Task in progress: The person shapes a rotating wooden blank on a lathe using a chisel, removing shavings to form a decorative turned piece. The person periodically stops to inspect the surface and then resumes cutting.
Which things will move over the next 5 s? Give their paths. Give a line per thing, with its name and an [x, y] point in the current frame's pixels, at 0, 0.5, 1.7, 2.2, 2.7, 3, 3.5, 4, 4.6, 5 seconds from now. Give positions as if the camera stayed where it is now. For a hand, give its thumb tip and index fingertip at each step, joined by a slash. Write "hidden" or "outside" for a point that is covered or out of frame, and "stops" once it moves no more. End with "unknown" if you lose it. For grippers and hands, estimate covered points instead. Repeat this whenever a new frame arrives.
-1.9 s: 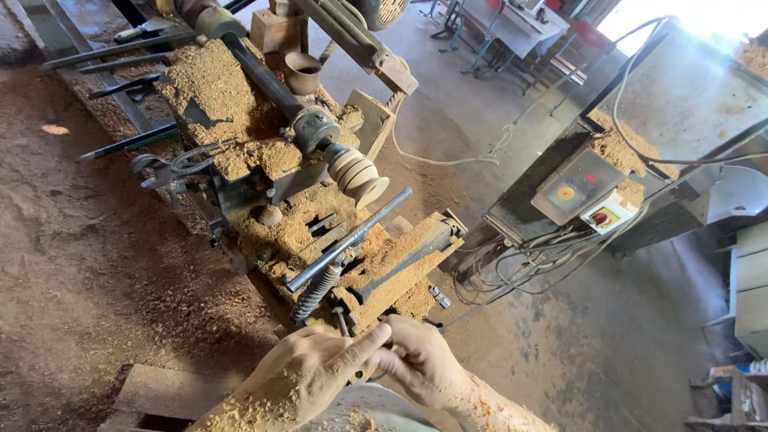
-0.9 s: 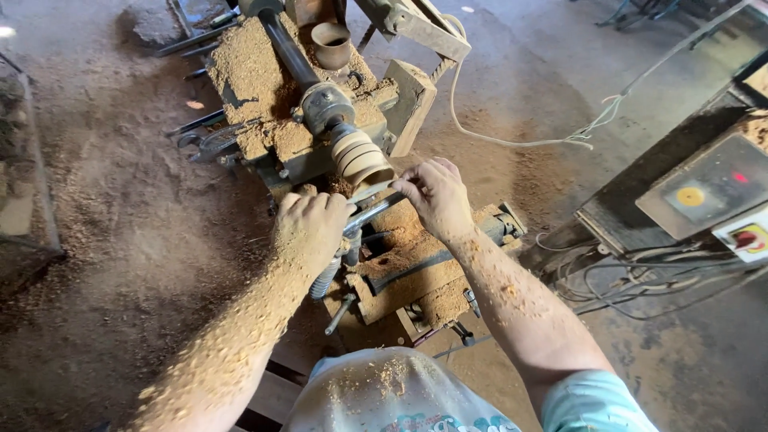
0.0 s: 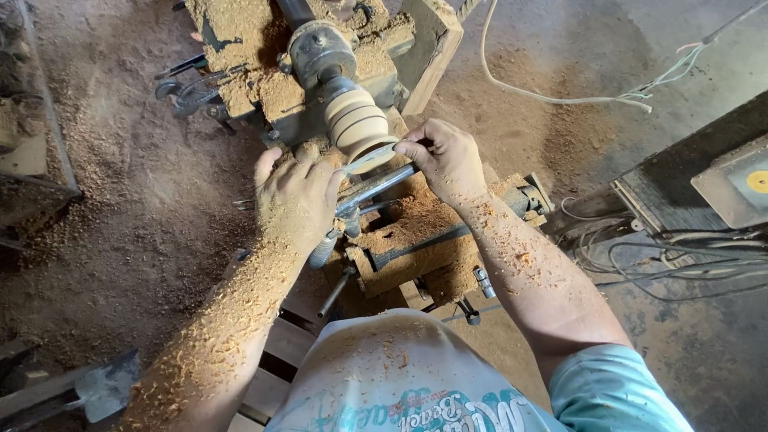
blue-gray sandpaper strip: [367, 161] [362, 163] [376, 261] [378, 239] [380, 235] [382, 233] [381, 262] [411, 177] [488, 179] [463, 170]
left hand: [344, 167]/[330, 167] [343, 168]/[323, 174] [377, 260]/[381, 253] [380, 230]/[388, 228] [384, 224]/[392, 227] [385, 223]/[394, 228] [384, 230]/[393, 231] [417, 278]/[422, 275] [302, 225]/[302, 219] [296, 215]/[294, 203]
right hand: [395, 146]/[408, 143] [392, 148]/[407, 144] [398, 201]/[390, 218] [374, 167]/[363, 191] [362, 150]/[362, 155] [375, 154]/[371, 170] [394, 163]/[381, 196] [408, 186]/[426, 196] [384, 149]/[409, 154] [389, 147]/[408, 160]

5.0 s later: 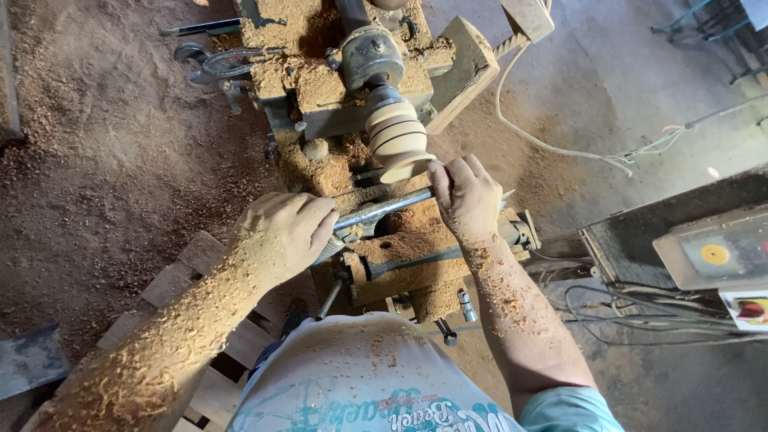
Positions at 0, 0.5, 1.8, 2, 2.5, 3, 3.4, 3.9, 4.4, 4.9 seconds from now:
blue-gray sandpaper strip: [500, 202] [504, 198] [433, 163] [500, 204] [436, 163] [438, 163] [440, 163] [474, 208] [526, 280] [519, 289]
left hand: [338, 215]/[335, 202] [327, 210]/[330, 206] [315, 210]/[328, 205] [317, 208]/[327, 208] [317, 210]/[329, 206] [322, 210]/[333, 206] [320, 211]/[333, 207] [318, 214]/[329, 208] [373, 275]/[370, 228] [427, 336]/[440, 301]
right hand: [432, 165]/[447, 181] [422, 162]/[446, 176] [428, 163]/[446, 180] [422, 163]/[444, 179] [429, 164]/[447, 183] [425, 164]/[446, 183] [423, 163]/[445, 183] [436, 168]/[447, 185] [523, 277]/[505, 266] [568, 276]/[556, 261]

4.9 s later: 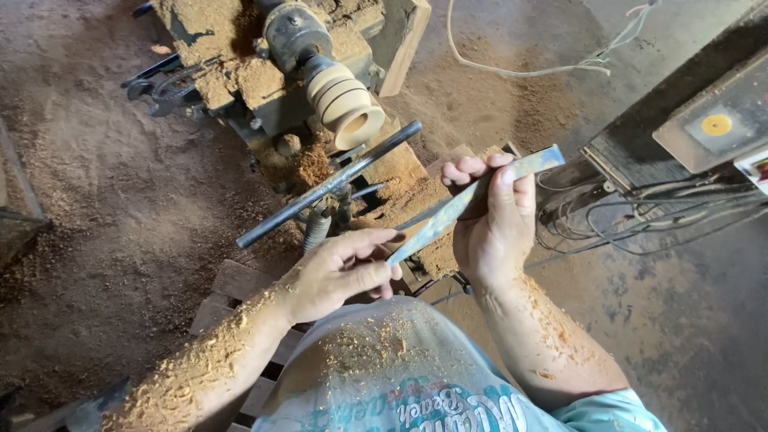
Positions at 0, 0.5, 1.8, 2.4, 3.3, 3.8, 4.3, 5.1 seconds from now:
blue-gray sandpaper strip: [468, 202] [398, 221] [377, 243] [466, 133] [461, 127] [458, 133] [460, 149] [462, 149]
left hand: [390, 269]/[405, 239] [357, 226]/[369, 217] [362, 235]/[380, 222] [317, 196]/[322, 181] [310, 200]/[324, 179] stops
right hand: [511, 174]/[495, 163] [421, 238]/[424, 252] [389, 249]/[380, 255] [379, 133]/[395, 133] [374, 116]/[395, 126] [367, 118]/[388, 129] [377, 120]/[398, 132] [370, 118]/[392, 131]

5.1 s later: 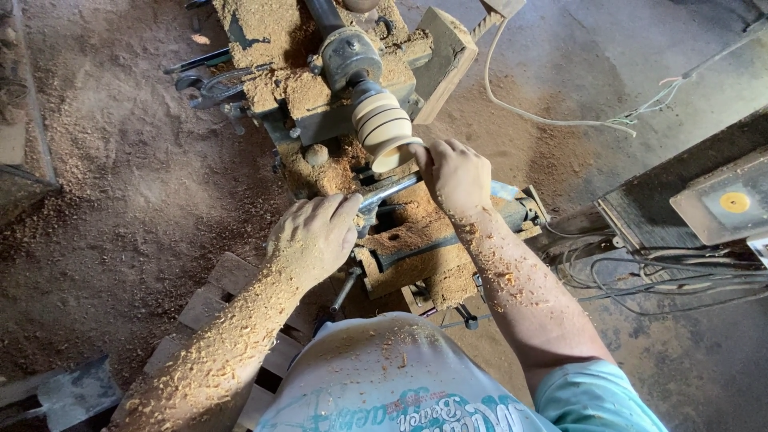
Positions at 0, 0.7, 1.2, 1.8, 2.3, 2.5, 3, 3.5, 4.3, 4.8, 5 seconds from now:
blue-gray sandpaper strip: [498, 190] [498, 200] [436, 149] [515, 172] [509, 158] [508, 161] [502, 167] [499, 174] [503, 175] [507, 176] [521, 185]
left hand: [345, 221]/[364, 196] [347, 223]/[365, 196] [347, 221]/[365, 196] [346, 219]/[363, 198] [347, 220]/[361, 195] [348, 221]/[359, 197] [345, 225]/[355, 198] [345, 222]/[353, 202] [343, 222]/[351, 205] [346, 223]/[353, 206] [358, 220]/[363, 201]
right hand: [414, 145]/[432, 161] [413, 150]/[433, 164] [444, 155]/[448, 151] [417, 148]/[442, 154] [414, 147]/[437, 155] [413, 148]/[437, 156] [406, 146]/[431, 157] [405, 147]/[428, 164] [409, 149]/[433, 161] [411, 147]/[432, 160] [426, 172]/[438, 176]

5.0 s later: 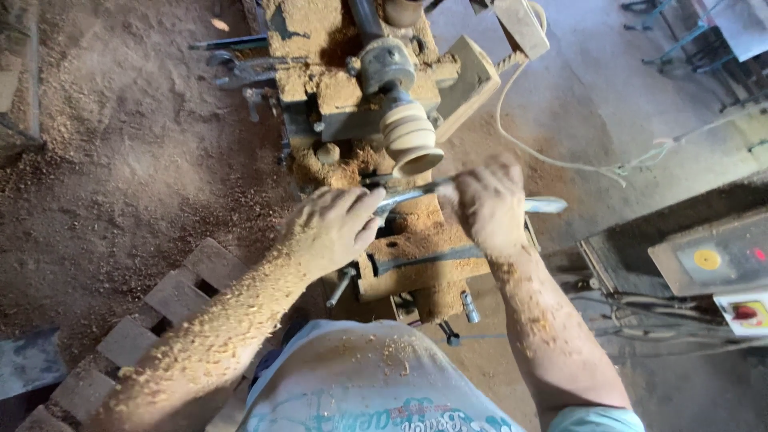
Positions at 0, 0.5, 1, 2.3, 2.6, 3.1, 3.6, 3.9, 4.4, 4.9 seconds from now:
blue-gray sandpaper strip: [533, 205] [483, 242] [401, 210] [418, 164] [414, 165] [416, 163] [417, 164] [420, 165] [411, 165] [414, 163]
left hand: [377, 215]/[385, 197] [387, 223]/[387, 220] [381, 208]/[384, 203] [383, 200]/[396, 198] [381, 196]/[399, 196] [378, 195]/[399, 196] stops
right hand: [445, 180]/[454, 186] [391, 231]/[397, 228] [401, 213]/[415, 210] [420, 162]/[415, 188] [415, 165]/[403, 189] stops

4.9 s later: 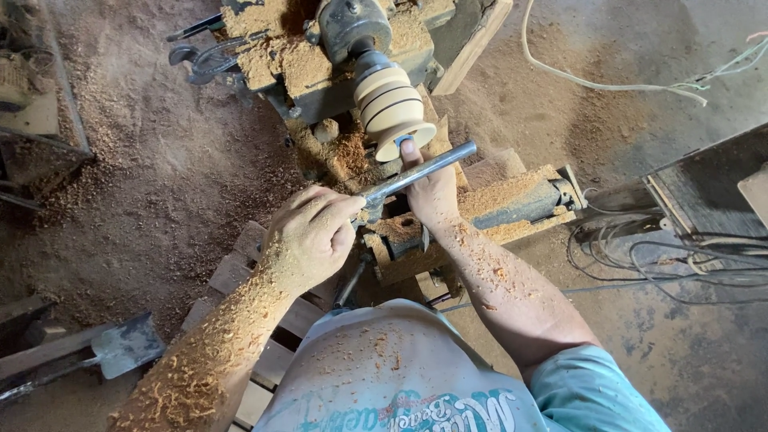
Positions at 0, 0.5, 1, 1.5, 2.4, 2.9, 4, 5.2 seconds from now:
blue-gray sandpaper strip: [403, 143] [405, 146] [406, 150] [405, 144] [417, 188] [402, 226] [398, 144] [384, 133]
left hand: [338, 209]/[367, 201] [339, 212]/[368, 205] [338, 213]/[367, 206] [338, 214]/[366, 209] [338, 212]/[361, 206] [405, 269]/[401, 251] [359, 162]/[353, 169] [356, 138]/[342, 148]
right hand: [405, 144]/[400, 179] [404, 149]/[400, 186] [404, 152]/[400, 192] [405, 145]/[402, 182] [418, 190]/[419, 228] [411, 242]/[394, 241] [423, 129]/[433, 127] [414, 113]/[421, 117]

